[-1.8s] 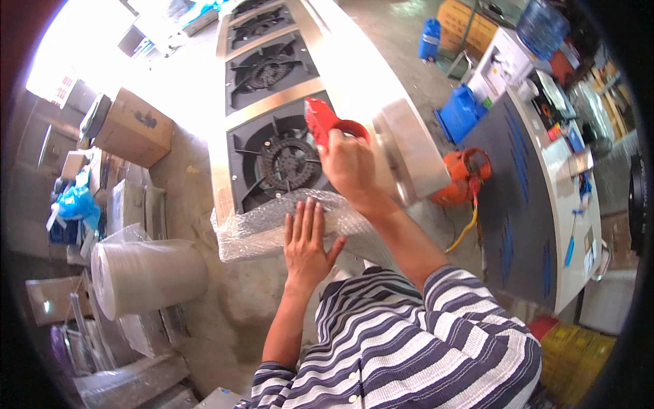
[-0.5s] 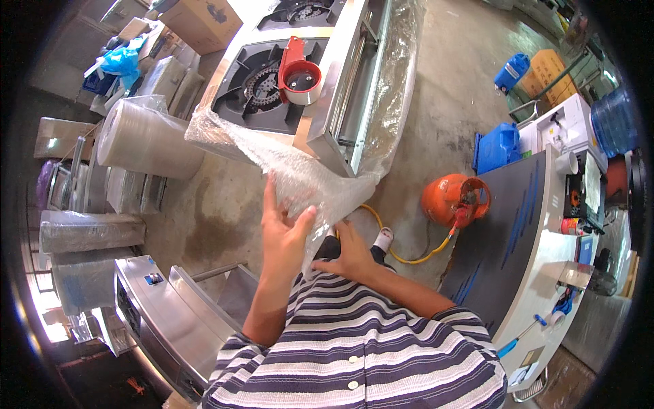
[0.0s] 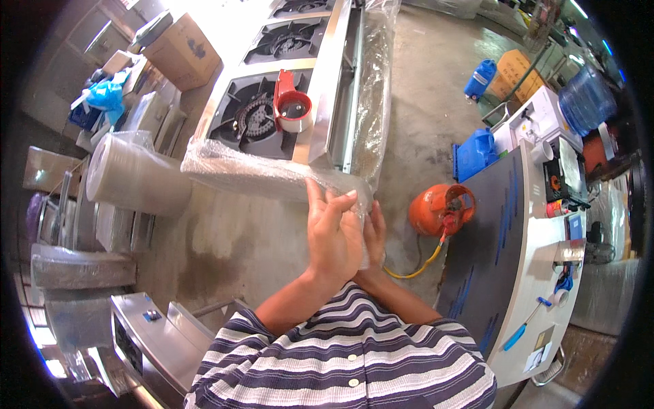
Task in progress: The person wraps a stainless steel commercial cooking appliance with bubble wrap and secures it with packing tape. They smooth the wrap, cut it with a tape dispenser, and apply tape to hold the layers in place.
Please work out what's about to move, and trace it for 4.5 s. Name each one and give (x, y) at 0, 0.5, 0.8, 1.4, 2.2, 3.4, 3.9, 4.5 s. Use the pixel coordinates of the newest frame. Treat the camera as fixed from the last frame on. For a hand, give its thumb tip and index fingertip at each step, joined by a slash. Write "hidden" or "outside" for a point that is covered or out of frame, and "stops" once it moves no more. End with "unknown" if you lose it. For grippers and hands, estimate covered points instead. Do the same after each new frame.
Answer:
clear bubble wrap sheet: (332, 186) (360, 173) (367, 148) (352, 145) (335, 160) (346, 163) (359, 152) (347, 153)
left hand: (348, 199)/(320, 165) (338, 216)/(337, 182) (353, 145)/(343, 133) (326, 150)/(316, 130) (327, 111)/(335, 92) (332, 93)/(363, 62) (331, 85)/(361, 55) (328, 82)/(356, 49)
right hand: (341, 239)/(368, 212) (429, 145)/(428, 150) (389, 87)/(386, 96) (355, 66)/(340, 74) (368, 188)/(367, 178) (390, 192)/(387, 195) (388, 185)/(397, 159) (387, 182)/(375, 189)

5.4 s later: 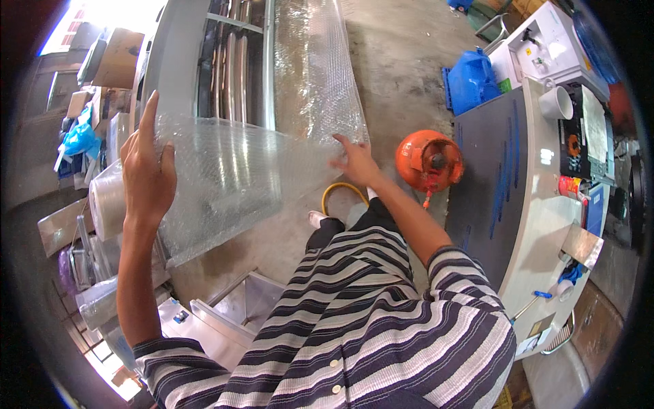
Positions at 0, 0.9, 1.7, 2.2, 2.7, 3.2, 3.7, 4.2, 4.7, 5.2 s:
clear bubble wrap sheet: (255, 169) (250, 171) (238, 175) (236, 176) (237, 177) (222, 184) (229, 178) (231, 194) (228, 171) (237, 173)
left hand: (165, 145)/(154, 95) (147, 131)/(141, 85) (148, 131)/(142, 87) (152, 130)/(143, 88) (151, 129)/(140, 87) (152, 123)/(137, 83) (148, 110)/(128, 78) (256, 267)/(286, 270) (236, 245)/(276, 219) (233, 228)/(249, 215)
right hand: (331, 160)/(338, 138) (354, 162)/(359, 153) (294, 211)/(291, 200) (309, 200)/(317, 189) (317, 209)/(321, 203) (271, 234)/(270, 227) (251, 233)/(249, 226) (249, 231)/(254, 216) (237, 232)/(239, 218) (282, 212)/(289, 203)

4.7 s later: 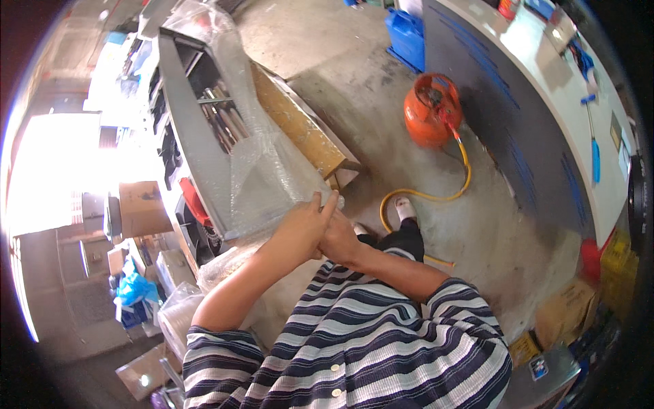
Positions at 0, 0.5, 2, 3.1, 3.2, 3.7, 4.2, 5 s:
red tape dispenser: (194, 202) (194, 202) (194, 202) (208, 189) (180, 192) (382, 137) (340, 204) (344, 221)
clear bubble wrap sheet: (268, 179) (277, 183) (274, 191) (283, 235) (283, 232) (279, 192) stops
left hand: (312, 252)/(332, 196) (299, 231)/(307, 210) (307, 240)/(305, 227) (362, 213)/(363, 203) (358, 217)/(359, 208) (309, 248)/(309, 229) (307, 248)/(308, 225) (310, 246)/(309, 235)
right hand: (307, 241)/(301, 222) (341, 209)/(342, 196) (343, 217)/(344, 210) (200, 195)/(221, 188) (168, 195)/(189, 194) (393, 127)/(377, 138) (337, 186)/(335, 205) (343, 204)/(341, 221)

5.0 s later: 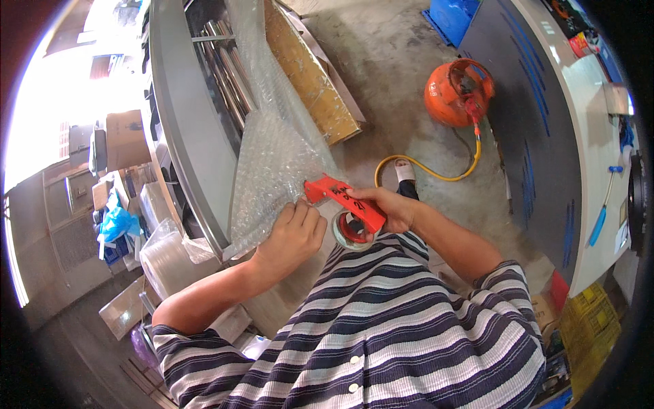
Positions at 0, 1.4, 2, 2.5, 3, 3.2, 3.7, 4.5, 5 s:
red tape dispenser: (347, 207) (325, 227) (362, 239) (356, 234) (395, 235) (390, 226) (429, 209) (396, 213) (354, 202)
clear bubble wrap sheet: (276, 164) (295, 183) (294, 185) (303, 176) (297, 180) (274, 195) (291, 184) (356, 161) (356, 161)
left hand: (307, 232)/(309, 220) (350, 182)/(360, 167) (384, 165)/(394, 152) (383, 162)/(395, 150) (367, 148)/(378, 135) (335, 167)/(343, 152) (320, 213)/(315, 187) (394, 182)/(393, 186) (324, 137)/(319, 136)
right hand: (350, 189)/(344, 205) (337, 222)/(323, 217) (358, 217)/(349, 219) (348, 235)/(369, 236) (400, 236)/(402, 239) (394, 222)/(394, 226) (436, 207)/(430, 214) (402, 224)/(402, 216) (363, 200)/(352, 213)

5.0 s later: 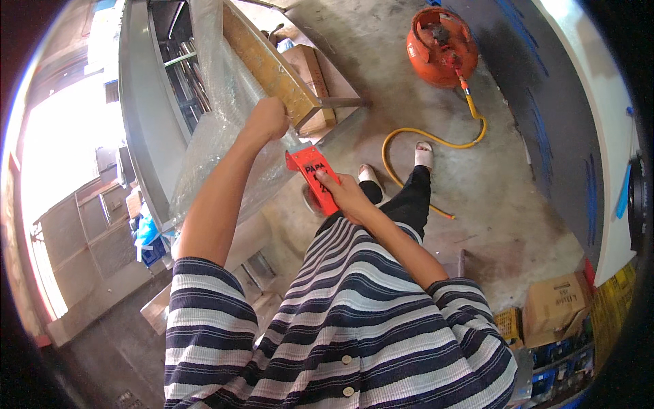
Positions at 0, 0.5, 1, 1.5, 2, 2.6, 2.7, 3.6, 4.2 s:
red tape dispenser: (316, 179) (298, 196) (288, 198) (289, 205) (297, 209) (310, 220) (313, 215) (350, 174) (318, 186)
clear bubble wrap sheet: (217, 138) (211, 145) (207, 171) (219, 171) (219, 163) (225, 152) (227, 147) (233, 143) (225, 140)
left hand: (281, 121)/(278, 121) (267, 144)/(272, 113) (291, 133)/(288, 119) (296, 150)/(298, 140) (292, 156)/(294, 146) (287, 153)/(289, 142) (288, 153)/(290, 139) (333, 141)/(333, 148) (291, 126)/(292, 118)
right hand: (318, 175)/(313, 190) (303, 185)/(293, 199) (297, 188)/(285, 192) (296, 192)/(287, 196) (300, 196)/(296, 203) (299, 220)/(319, 211) (303, 214)/(325, 208) (352, 177)/(355, 183) (324, 174)/(315, 189)

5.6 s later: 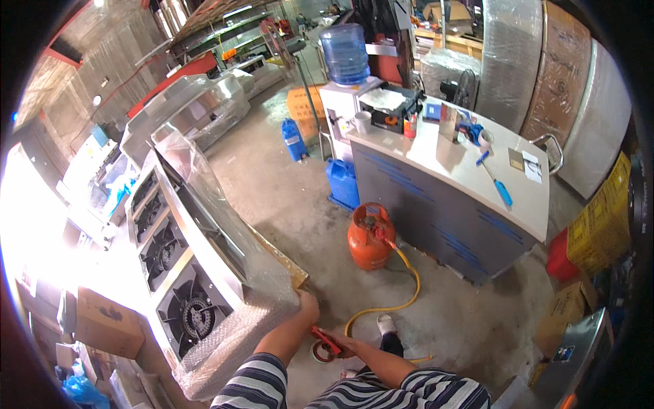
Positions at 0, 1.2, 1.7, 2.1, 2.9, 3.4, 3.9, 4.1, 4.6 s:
red tape dispenser: (325, 346) (330, 353) (361, 325) (378, 295) (321, 203) (292, 172) (278, 146) (262, 136) (205, 145)
clear bubble wrap sheet: (268, 299) (270, 290) (263, 291) (268, 288) (230, 244) (230, 244) (230, 244) (230, 244) (169, 149)
left hand: (313, 309)/(309, 299) (315, 306)/(313, 297) (307, 315)/(305, 306) (317, 318)/(310, 313) (329, 289)/(334, 297) (263, 193)/(267, 201) (207, 146)/(204, 152) (185, 147)/(180, 158) (170, 144)/(169, 153)
right hand: (320, 327)/(315, 339) (320, 350)/(319, 348) (355, 324)/(359, 326) (375, 287)/(383, 297) (316, 197)/(325, 202) (290, 166)/(298, 172) (275, 140)/(280, 146) (258, 131)/(263, 136) (203, 144)/(206, 147)

